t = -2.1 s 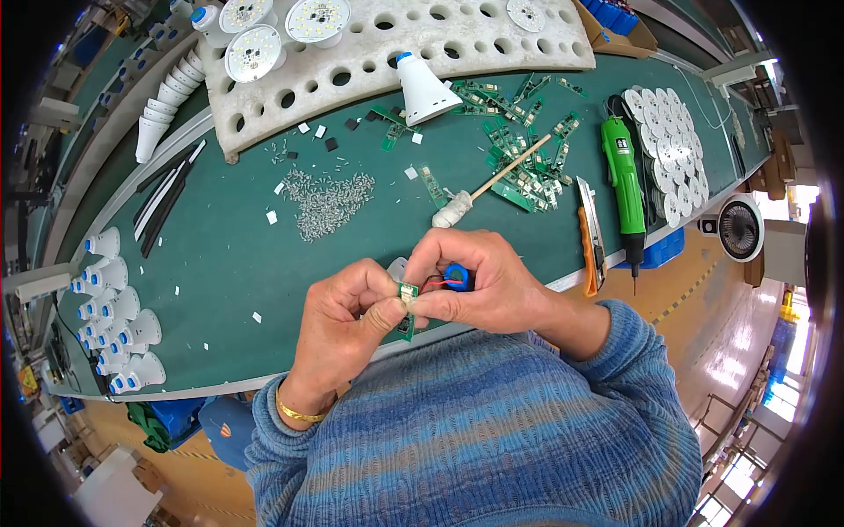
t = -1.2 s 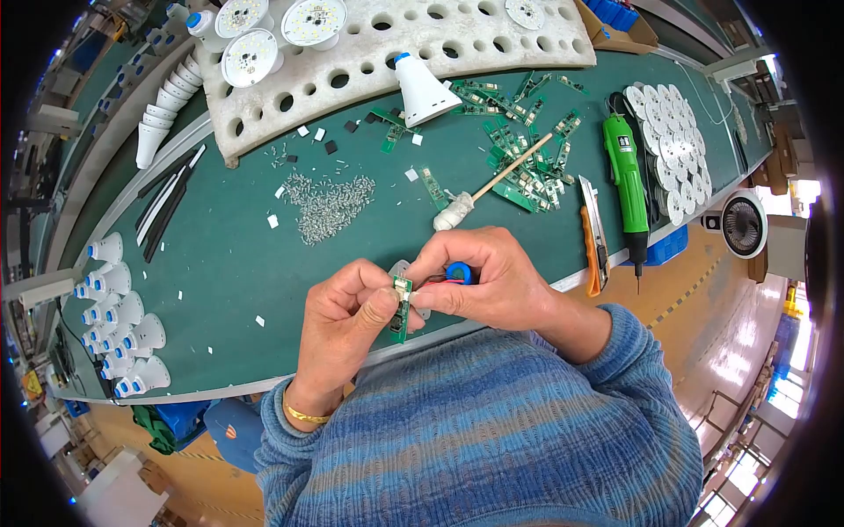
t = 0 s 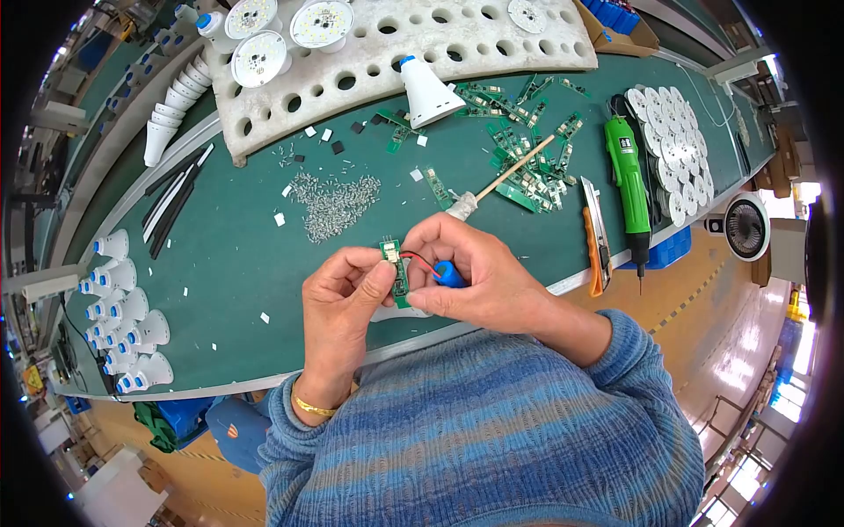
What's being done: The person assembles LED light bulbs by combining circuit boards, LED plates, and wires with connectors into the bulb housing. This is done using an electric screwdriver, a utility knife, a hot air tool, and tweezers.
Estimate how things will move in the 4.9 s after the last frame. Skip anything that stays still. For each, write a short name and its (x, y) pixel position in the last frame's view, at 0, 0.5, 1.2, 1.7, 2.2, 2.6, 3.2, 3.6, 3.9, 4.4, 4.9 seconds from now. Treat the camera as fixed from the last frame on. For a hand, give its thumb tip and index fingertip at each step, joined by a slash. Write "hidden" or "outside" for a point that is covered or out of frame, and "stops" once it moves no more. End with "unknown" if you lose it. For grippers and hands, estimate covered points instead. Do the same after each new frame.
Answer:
green circuit board: (396, 273) (389, 299) (405, 309) (414, 298) (421, 309) (419, 302) (416, 299) (413, 297) (412, 301) (415, 309) (408, 288)
blue cylindrical battery with wires: (448, 274) (379, 256) (423, 292) (430, 281) (416, 278) (425, 277) (426, 279) (426, 280) (425, 281) hidden hidden
round LED plate: (527, 14) (527, 14) (552, 9) (480, 182) (426, 259) (425, 253) (419, 254) (415, 253) (410, 258) (411, 264) (393, 246)
left hand: (388, 266)/(391, 261) (379, 294)/(385, 291) (399, 310)/(405, 294) (405, 300)/(417, 287) stops
right hand: (418, 306)/(411, 260) (493, 155)/(487, 116) (549, 24)/(555, 10) (497, 183)/(492, 160) (444, 271)/(449, 262) (443, 263)/(447, 256) (439, 262)/(445, 256) (437, 259)/(439, 254) (438, 260)/(443, 261) (445, 265)/(448, 260) (424, 305)/(425, 290)

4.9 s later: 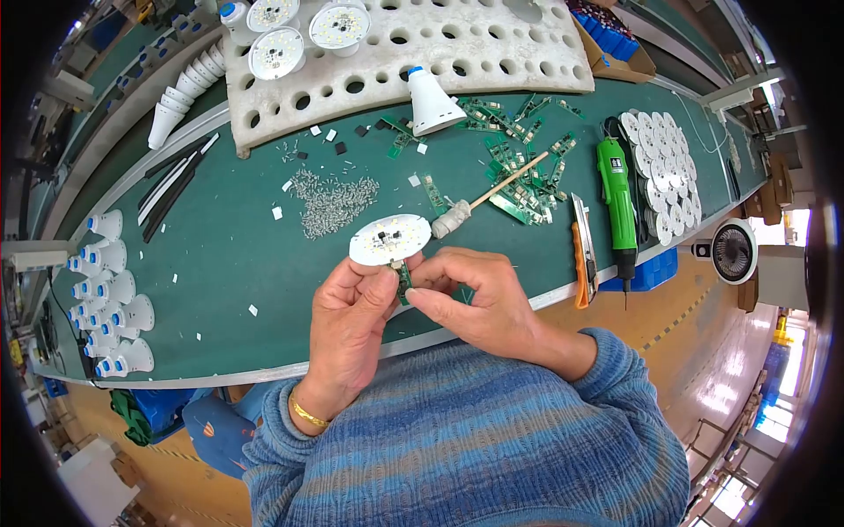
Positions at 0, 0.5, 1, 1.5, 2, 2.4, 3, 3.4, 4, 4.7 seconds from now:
green circuit board: (402, 282) (404, 282) (404, 285) (403, 284) (405, 285) (413, 301) (420, 318) (435, 311) (423, 287) (447, 281)
blue cylindrical battery with wires: hidden hidden hidden hidden hidden hidden (437, 309) (441, 292) (417, 265) (428, 254)
round LED plate: (390, 240) (394, 248) (392, 247) (392, 250) (395, 250) (404, 253) hidden hidden (486, 236) (486, 236)
small black square pad: (302, 155) (302, 155) (302, 155) (302, 155) (302, 155) (302, 155) (302, 155) (302, 155) (302, 155) (330, 211)
left hand: (386, 269)/(397, 249) (389, 280)/(394, 258) (389, 275)/(393, 269) (392, 279)/(389, 280) (392, 280)/(394, 255) (404, 287)/(412, 284) (410, 321)/(417, 314) (407, 316)/(425, 299) (294, 212)/(288, 202) (296, 148)/(294, 143)
right hand: (417, 299)/(418, 286) (407, 302)/(414, 291) (407, 297)/(428, 297) (409, 304)/(404, 278) (409, 304)/(418, 291) (443, 266)/(441, 251) (475, 246)/(477, 238) (481, 273)/(482, 241) (428, 297)/(434, 284) (434, 291)/(437, 275)

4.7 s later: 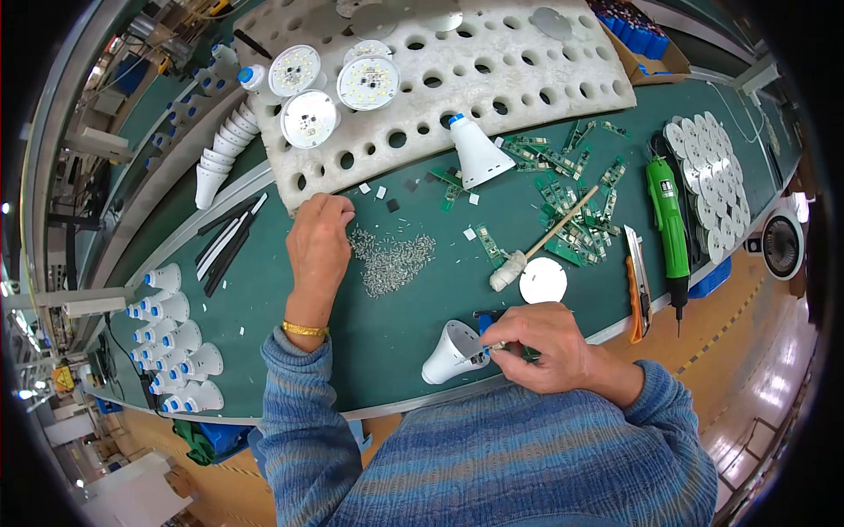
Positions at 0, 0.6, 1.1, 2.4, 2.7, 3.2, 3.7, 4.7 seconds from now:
green circuit board: (504, 348) (464, 370) (466, 382) (452, 374) (453, 392) (463, 386) stops
blue cylindrical battery with wires: (485, 323) hidden hidden hidden (466, 359) stops
small black square pad: (389, 279) (429, 345) (442, 365) (387, 368) (421, 378) (436, 394) (446, 392) (447, 389)
left hand: (347, 212)/(345, 208) (425, 349)/(425, 330) (441, 371)/(434, 356) (377, 373)/(383, 360) (411, 383)/(419, 368) (436, 397)/(413, 376) (450, 396)/(424, 364) (455, 397)/(436, 365)
right hand: (492, 356)/(494, 345) (453, 359)/(452, 352) (456, 379)/(449, 367) (458, 379)/(456, 367) (470, 394)/(465, 394) (476, 398)/(473, 393) stops

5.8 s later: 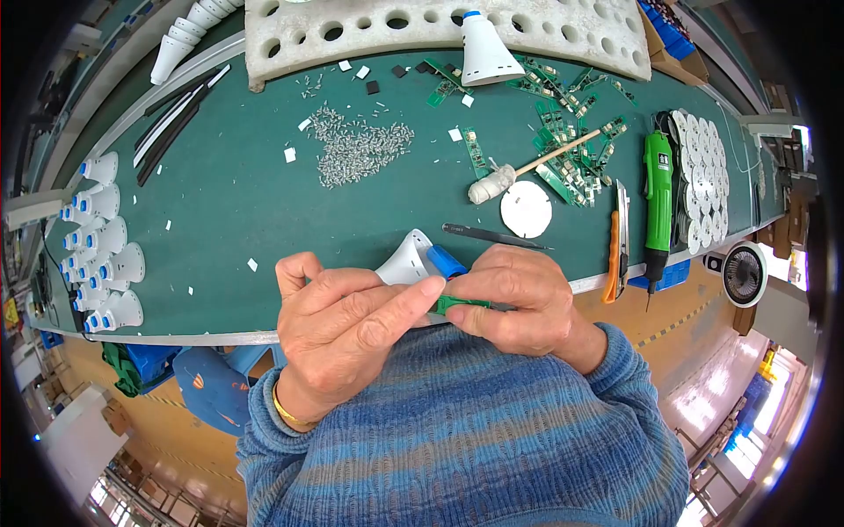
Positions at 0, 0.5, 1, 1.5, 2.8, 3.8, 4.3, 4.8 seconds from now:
green circuit board: (451, 304) (448, 301) (447, 309) (476, 258) hidden hidden hidden hidden
white conical bulb housing: (407, 261) (407, 261) (407, 261) (411, 269) (414, 269) (422, 256) stops
left hand: (426, 319)/(434, 278) (401, 291)/(401, 243) (429, 306)/(432, 287) (417, 311)/(401, 233) (394, 261)/(394, 231) (373, 251)/(398, 238) stops
right hand: (452, 322)/(465, 313) (454, 316)/(465, 310) (450, 322)/(461, 318) (491, 266)/(499, 244) (444, 272)/(441, 255) (455, 262)/(447, 249) (459, 260)/(452, 247) (461, 258)/(453, 244)

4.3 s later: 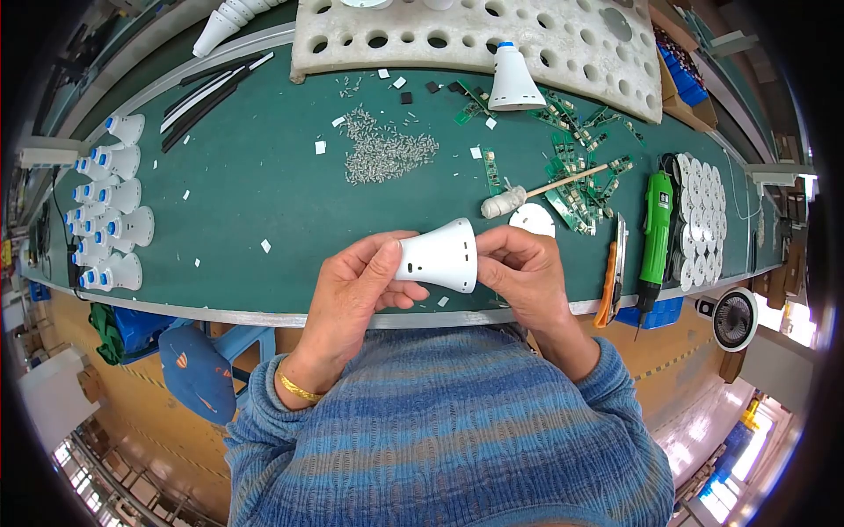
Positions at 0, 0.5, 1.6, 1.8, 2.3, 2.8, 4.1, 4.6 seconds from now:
green circuit board: hidden hidden (418, 272) (394, 274) (389, 262) (376, 243) hidden (411, 288)
blue cylindrical battery with wires: hidden hidden (469, 267) (481, 250) (480, 176) (402, 208) (410, 234) (411, 239)
white conical bulb housing: (438, 257) (438, 254) (427, 253) (419, 260) (397, 247) (384, 222) (379, 261) (398, 258)
left hand: (392, 239)/(418, 241) (395, 237)/(416, 237) (371, 240)/(388, 228) (366, 250)/(378, 229) (336, 243)/(337, 210) (347, 244)/(315, 198) (355, 242)/(353, 216) (362, 225)/(375, 209)
right hand: (470, 263)/(464, 251) (472, 262)/(465, 249) (467, 282)/(472, 250) (479, 267)/(487, 234) (473, 211)/(487, 204) (427, 273)/(429, 252) (428, 299)/(428, 256) (439, 280)/(432, 258)

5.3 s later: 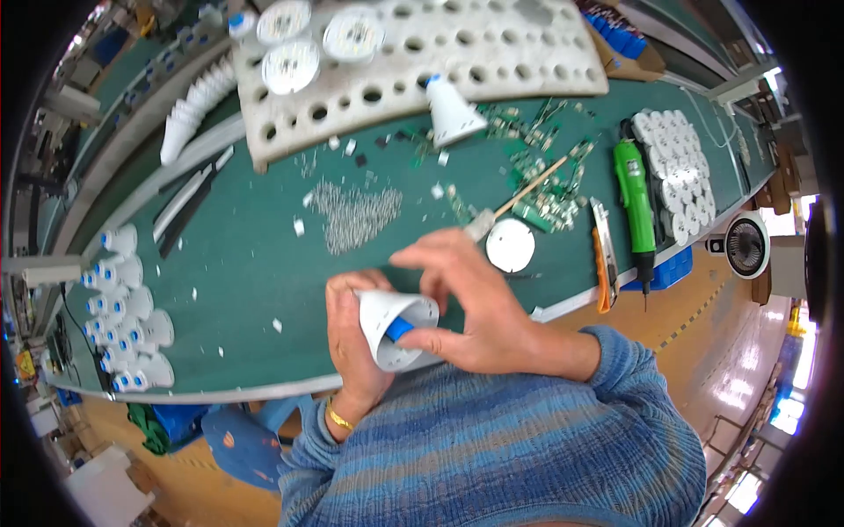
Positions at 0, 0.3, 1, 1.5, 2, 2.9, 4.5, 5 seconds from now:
white conical bulb housing: (393, 327) (406, 328) (403, 317) (411, 323) (409, 325) (408, 338) hidden hidden
left hand: (344, 292)/(369, 292) (395, 298)/(387, 287) (396, 302)/(372, 291) (377, 290)/(387, 289) (359, 290)/(382, 277) (358, 287)/(366, 287) unknown
right hand: (408, 341)/(400, 276) (419, 346)/(393, 287) (420, 346)/(411, 306) (420, 342)/(412, 294) (412, 343)/(398, 293) (424, 355)/(396, 302) unknown

